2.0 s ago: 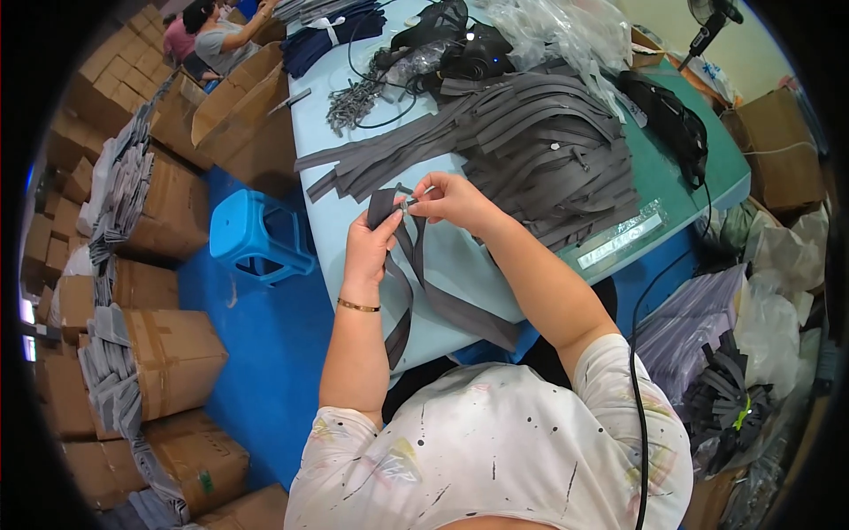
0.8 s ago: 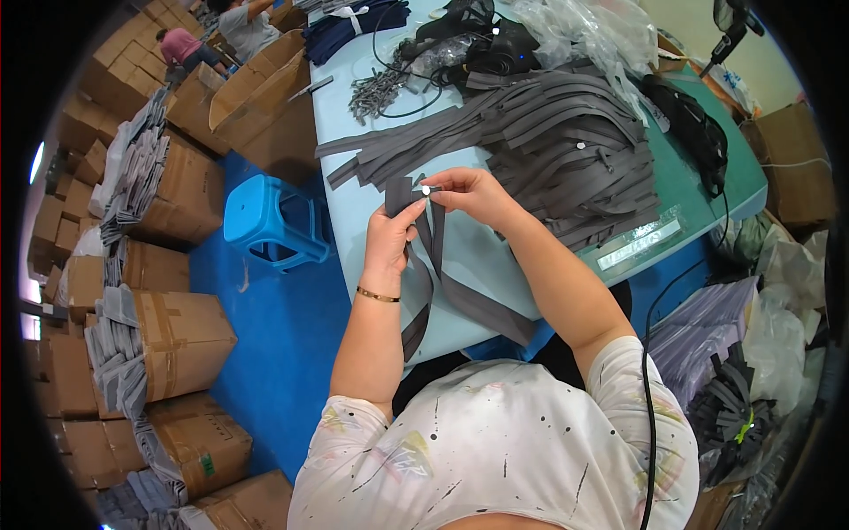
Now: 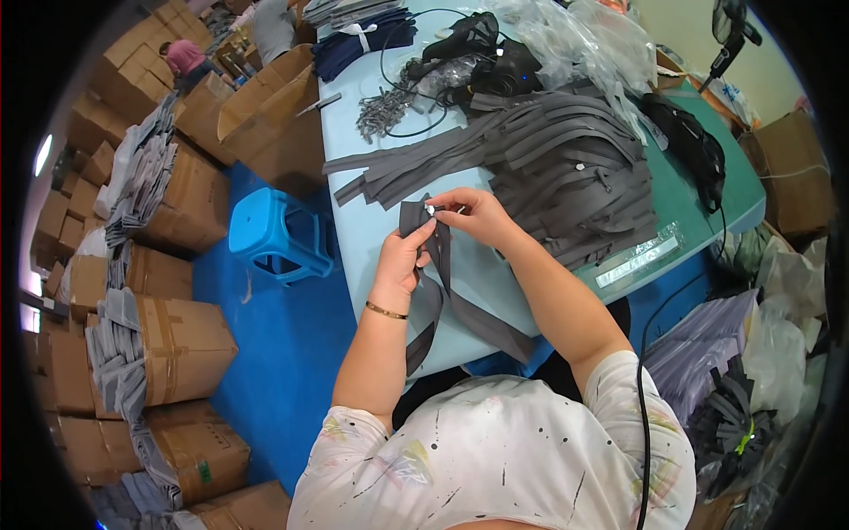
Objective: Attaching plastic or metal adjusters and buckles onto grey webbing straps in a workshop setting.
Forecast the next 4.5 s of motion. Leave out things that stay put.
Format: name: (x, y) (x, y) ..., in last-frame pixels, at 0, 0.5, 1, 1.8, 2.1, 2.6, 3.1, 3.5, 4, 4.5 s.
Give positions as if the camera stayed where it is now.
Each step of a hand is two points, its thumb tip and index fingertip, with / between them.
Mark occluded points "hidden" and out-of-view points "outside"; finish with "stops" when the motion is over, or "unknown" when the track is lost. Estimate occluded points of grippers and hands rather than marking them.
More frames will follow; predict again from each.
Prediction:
grey zipper strip: (435, 305) (431, 304) (432, 324) (433, 329) (432, 334) (435, 332) (436, 330) (437, 328) (438, 332) (435, 312)
metal zipper slider: (430, 209) (427, 211) (435, 210) (441, 210) (445, 211) (451, 219) (452, 219) (451, 219) (453, 222) (443, 214)
left hand: (429, 221)/(432, 223) (428, 220)/(425, 222) (438, 226)/(438, 228) (446, 227)/(448, 230) (447, 229)/(453, 228) (447, 232)/(448, 232) (448, 234)/(448, 233) (450, 234)/(450, 233) (453, 235)/(457, 237) (442, 231)/(442, 235)
right hand: (439, 217)/(429, 205) (438, 216)/(429, 206) (442, 218)/(444, 211) (444, 217)/(445, 208) (451, 217)/(450, 208) (459, 226)/(461, 218) (457, 228)/(461, 221) (459, 227)/(463, 219) (460, 228)/(464, 224) (449, 220)/(449, 213)

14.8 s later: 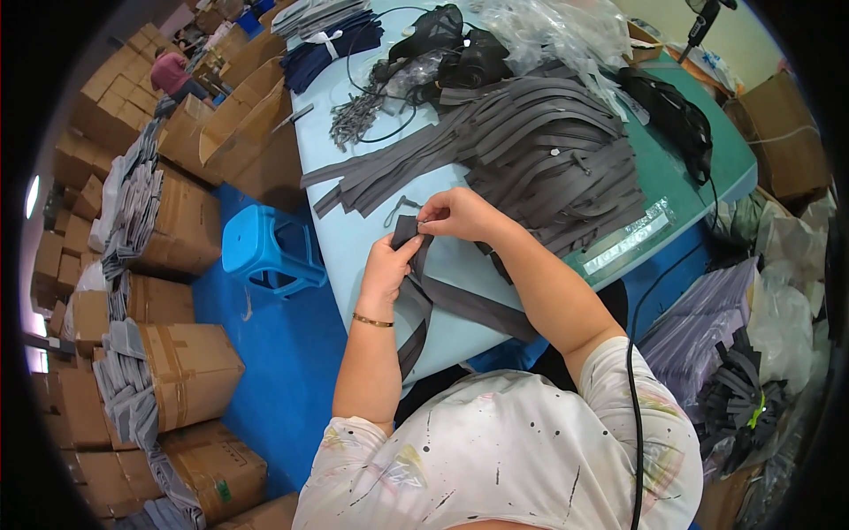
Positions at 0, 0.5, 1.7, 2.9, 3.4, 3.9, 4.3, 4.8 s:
grey zipper strip: (440, 293) (444, 297) (426, 275) (541, 114) stops
grey zipper strip: (424, 318) (425, 318) (425, 318) (418, 305) (440, 285) (422, 285) (421, 293) (437, 291)
metal zipper slider: hidden hidden hidden hidden hidden hidden (432, 207) (414, 213)
left hand: (421, 236)/(422, 238) (421, 236)/(423, 239) (427, 235)/(427, 237) (409, 220)/(410, 215) (404, 220)/(405, 214) (392, 222)/(392, 220) (378, 221)/(379, 219) (408, 222)/(408, 212)
right hand: (427, 231)/(425, 221) (427, 230)/(427, 221) (433, 183)/(432, 184) (395, 214)/(405, 202) (416, 209)/(408, 206) (414, 203)/(413, 193) (430, 206)/(428, 200) (414, 204)/(410, 210)

